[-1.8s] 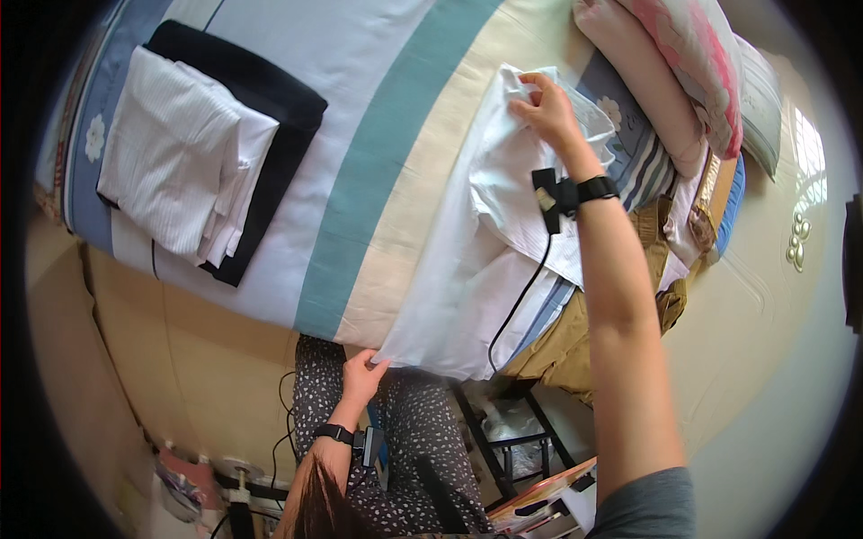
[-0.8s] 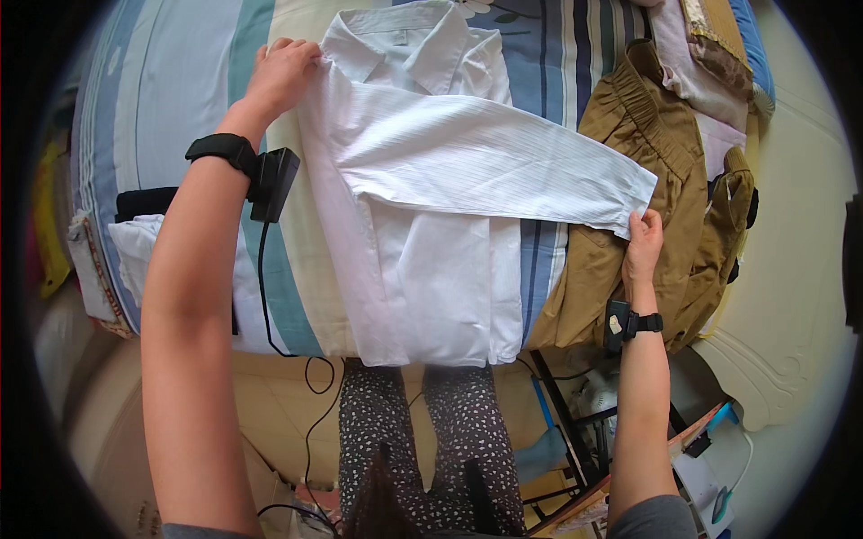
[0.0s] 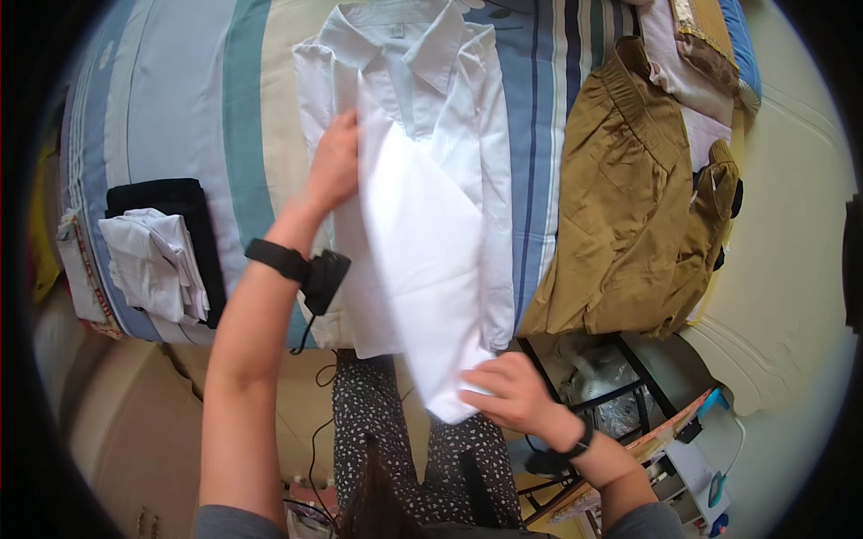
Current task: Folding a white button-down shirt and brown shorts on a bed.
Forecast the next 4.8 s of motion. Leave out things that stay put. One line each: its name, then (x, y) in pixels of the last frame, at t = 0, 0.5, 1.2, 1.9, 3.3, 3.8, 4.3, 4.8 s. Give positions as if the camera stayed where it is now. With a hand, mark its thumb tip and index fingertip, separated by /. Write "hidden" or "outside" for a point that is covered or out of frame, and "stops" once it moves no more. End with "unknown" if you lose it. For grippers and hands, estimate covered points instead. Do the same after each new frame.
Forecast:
white button-down shirt: (415, 195) (419, 199) (409, 196) (418, 201) (410, 182) (419, 180) (416, 227) (410, 230)
left hand: (374, 140)/(384, 121) (351, 95)/(353, 98) (334, 72)/(338, 78) (390, 333)/(386, 334) (353, 261)/(366, 253) (357, 271)/(361, 275) (356, 293)/(359, 289) (303, 159)/(316, 132)
right hand: (480, 400)/(469, 393) (437, 374)/(435, 367) (448, 195)/(452, 198) (464, 321)/(450, 309) (490, 237)/(479, 228) (496, 257)/(489, 255) (501, 270)/(494, 257) (501, 135)/(484, 130)

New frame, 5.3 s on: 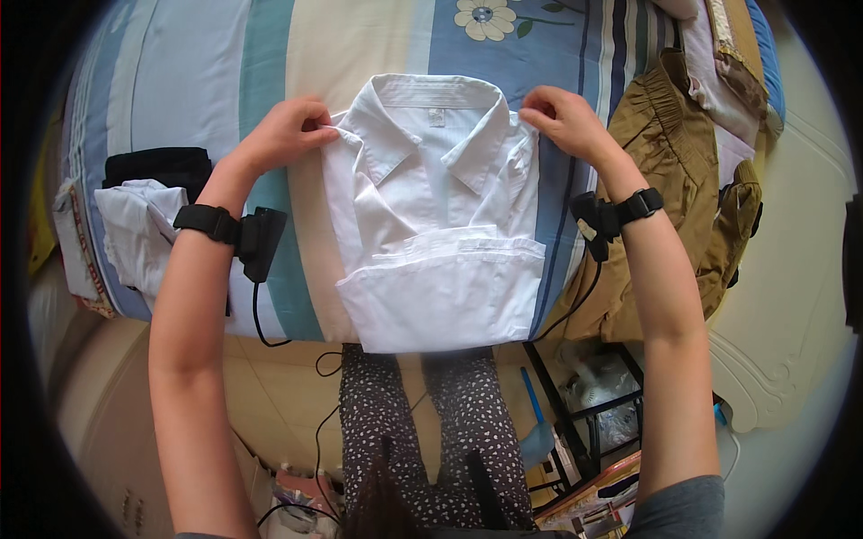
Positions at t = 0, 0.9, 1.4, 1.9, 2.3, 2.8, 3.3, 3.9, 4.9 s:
white button-down shirt: (437, 218) (437, 218) (438, 216) (436, 218) (436, 217) (437, 217) (434, 215) (431, 142) (328, 278)
left hand: (334, 134)/(319, 134) (326, 127)/(323, 121) (321, 124)/(321, 112) (376, 233)/(398, 217) (347, 205)/(364, 194) (331, 297)/(369, 298) (352, 276)/(382, 259) (337, 192)/(339, 195) (247, 309)/(248, 287)
right hand: (530, 110)/(534, 111) (523, 112)/(528, 110) (532, 113)/(538, 115) (525, 169)/(515, 160) (531, 176)/(510, 169) (536, 284)/(505, 290) (522, 270)/(489, 264) (534, 168)/(523, 173) (435, 284)/(442, 241)

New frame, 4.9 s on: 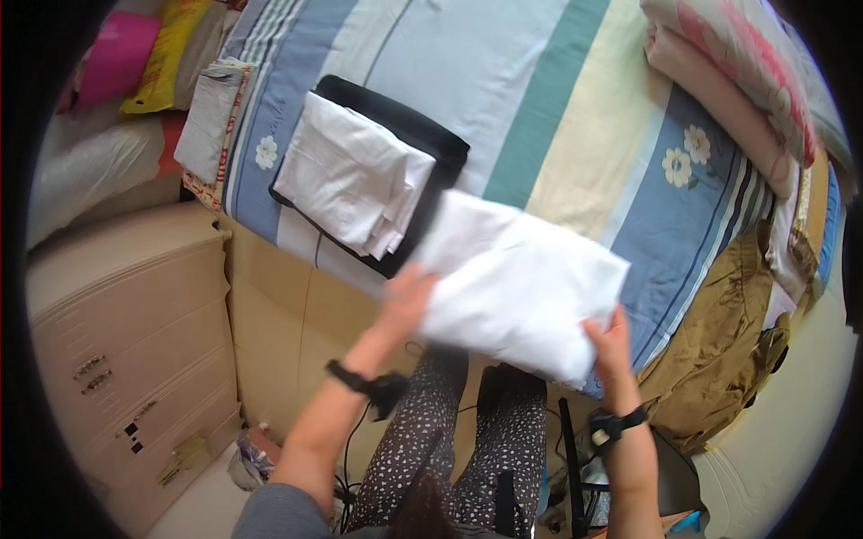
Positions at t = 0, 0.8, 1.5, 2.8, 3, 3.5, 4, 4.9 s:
white button-down shirt: (519, 286) (352, 172) (332, 186) (301, 164) stops
brown elastic-waist pants: (708, 337) (708, 337) (708, 337) (715, 334) (715, 385) outside hidden hidden
left hand: (432, 278)/(438, 261) (285, 156)/(267, 132) (272, 152)/(268, 130) (513, 329)/(522, 299) (597, 410)/(648, 397) (487, 496)/(501, 483) unknown
right hand: (584, 321)/(593, 295) (403, 210)/(409, 204) (398, 215)/(430, 198) (720, 292)/(724, 289) (605, 406)/(597, 378) outside unknown

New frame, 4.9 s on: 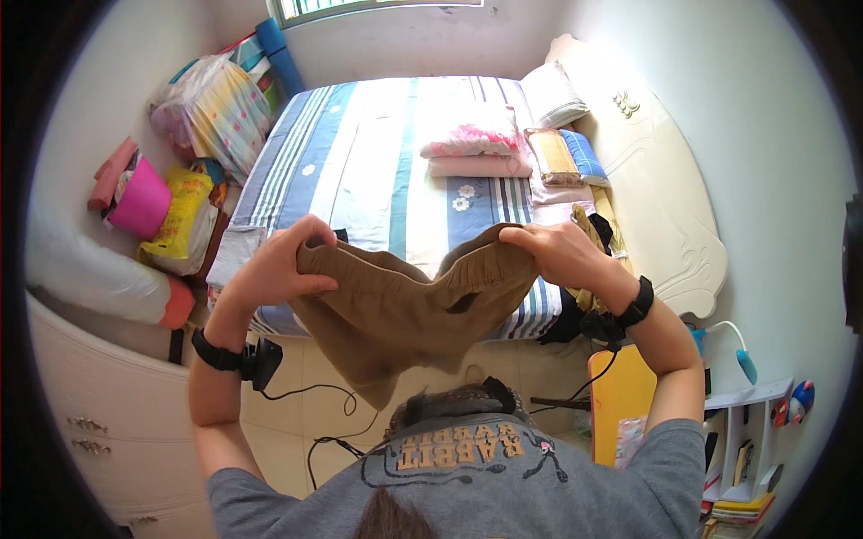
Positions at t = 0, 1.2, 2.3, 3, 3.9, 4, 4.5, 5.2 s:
brown elastic-waist pants: (411, 307) (515, 213) (487, 232) (498, 269) (472, 222) (461, 222) (443, 238) (449, 269)
left hand: (331, 288)/(327, 247) (375, 230)/(375, 196) (297, 275)/(293, 266) (508, 204)/(507, 182) (458, 183)/(439, 181) (446, 182)/(426, 179) (420, 218)/(409, 202) (476, 243)/(474, 215)
right hand: (530, 253)/(503, 232) (575, 214)/(573, 202) (608, 248)/(603, 227) (512, 137)/(487, 127) (511, 197)/(533, 117) (498, 203)/(499, 138) (496, 198)/(487, 171) (471, 230)/(477, 192)

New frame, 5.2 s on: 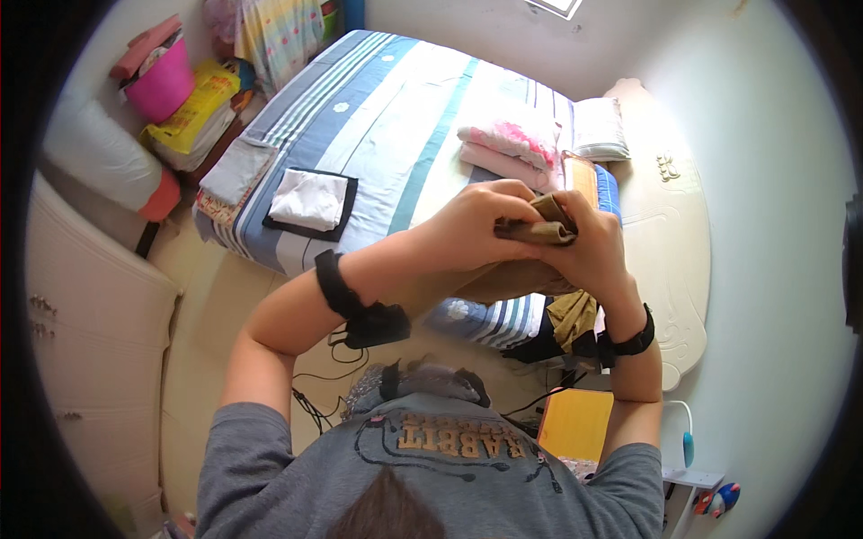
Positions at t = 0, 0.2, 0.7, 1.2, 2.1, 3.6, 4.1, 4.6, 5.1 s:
brown elastic-waist pants: (506, 274) (479, 280) (521, 274) (478, 283) (466, 285) (424, 278) (424, 277) (425, 291) (427, 287)
left hand: (529, 255)/(537, 227) (447, 286)/(455, 262) (411, 352)/(418, 337) (326, 297)/(330, 293) (332, 260)/(340, 256) (321, 274)/(318, 275) (317, 254)/(314, 254) (317, 288)/(314, 287) (318, 271)/(317, 272)
right hand: (528, 239)/(549, 205) (536, 246)/(560, 212) (661, 189)/(684, 161) (714, 228)/(714, 221) (589, 265)/(584, 265) (476, 318)/(475, 317) (471, 317)/(470, 318) (395, 314)/(393, 315) (375, 261)/(378, 249)

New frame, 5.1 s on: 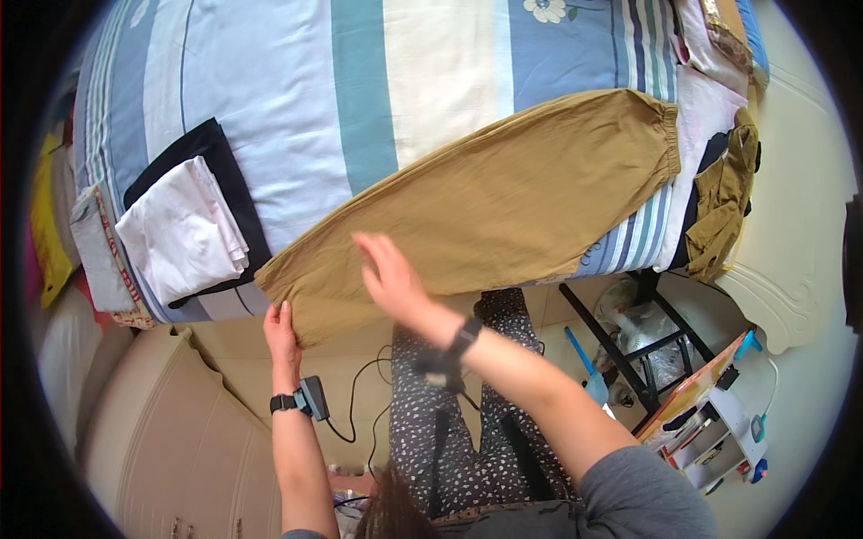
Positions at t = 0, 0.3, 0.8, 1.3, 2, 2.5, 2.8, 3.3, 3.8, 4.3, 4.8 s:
brown elastic-waist pants: (479, 209) (488, 204) (541, 180) (553, 176) (501, 199) (539, 193) (516, 196) (519, 205) (530, 207) (523, 210) (536, 207)
left hand: (288, 303)/(289, 298) (297, 316)/(280, 296) (463, 249)/(438, 211) (398, 184)/(386, 143) (363, 314)/(331, 281) (576, 284)/(575, 239) (428, 250)/(402, 231) (446, 231)/(426, 218) (480, 272)/(467, 254) (450, 248)/(431, 231) (455, 199)/(442, 184)
right hand: (366, 269)/(358, 236) (411, 338)/(402, 325) (549, 219)/(544, 198) (560, 216)/(562, 186) (461, 258)/(460, 215) (648, 205)/(614, 192) (593, 210)/(590, 194) (598, 217)/(601, 208) (610, 154)/(612, 155) (602, 156)/(603, 158) (605, 170)/(602, 158)

